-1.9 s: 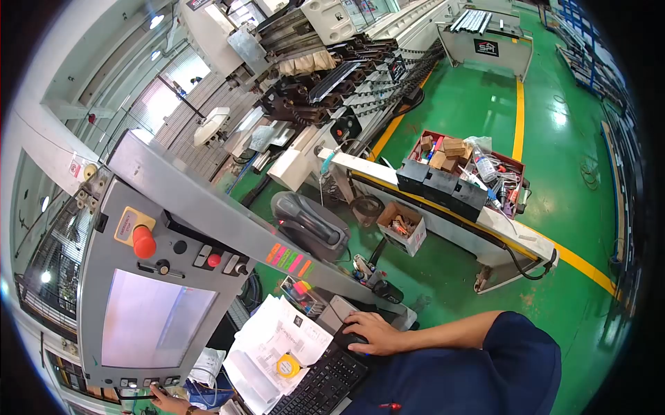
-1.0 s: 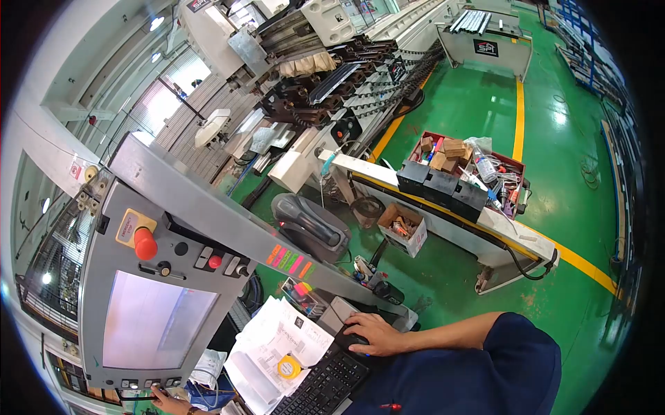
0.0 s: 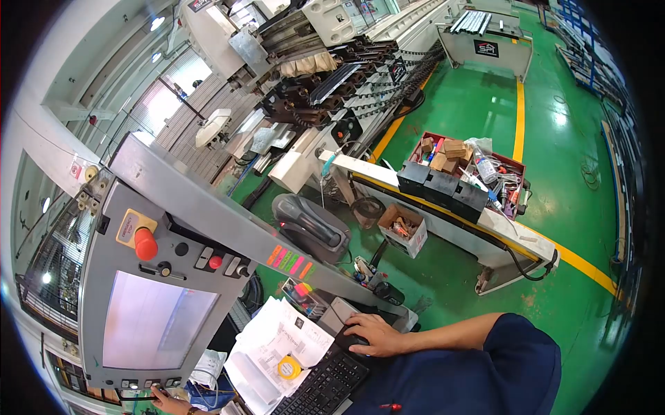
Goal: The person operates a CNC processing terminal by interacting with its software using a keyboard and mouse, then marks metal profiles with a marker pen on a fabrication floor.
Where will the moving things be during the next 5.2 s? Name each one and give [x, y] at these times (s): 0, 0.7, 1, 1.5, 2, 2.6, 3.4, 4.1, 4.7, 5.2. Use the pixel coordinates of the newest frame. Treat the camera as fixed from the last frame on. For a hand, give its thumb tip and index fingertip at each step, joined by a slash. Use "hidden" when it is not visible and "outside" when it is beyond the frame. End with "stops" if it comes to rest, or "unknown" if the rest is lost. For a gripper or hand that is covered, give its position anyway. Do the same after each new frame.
black computer mouse: [355, 336] [355, 336] [355, 335] [355, 337] [355, 336] [355, 336] [356, 336] [360, 334] [355, 348] [351, 350]

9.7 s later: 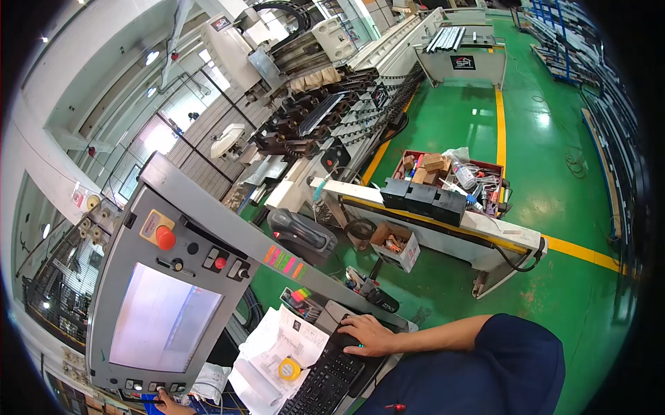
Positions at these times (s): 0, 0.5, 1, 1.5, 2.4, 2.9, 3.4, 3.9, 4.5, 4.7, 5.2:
black computer mouse: [351, 333] [350, 334] [350, 334] [350, 333] [349, 334] [348, 335] [347, 336] [346, 337] [347, 339] [347, 343] [345, 348]

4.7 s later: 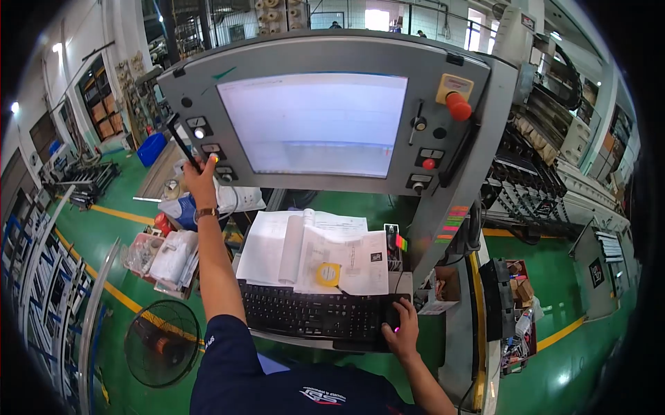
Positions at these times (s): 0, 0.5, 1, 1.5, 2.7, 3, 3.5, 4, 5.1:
left hand: [212, 155]/[201, 160] [212, 157]/[202, 160] [213, 159]/[202, 159] [213, 157]/[202, 159] [220, 176]/[204, 165] [226, 179]/[204, 166] [224, 179]/[204, 166] [221, 177]/[205, 166] [218, 176]/[200, 165]

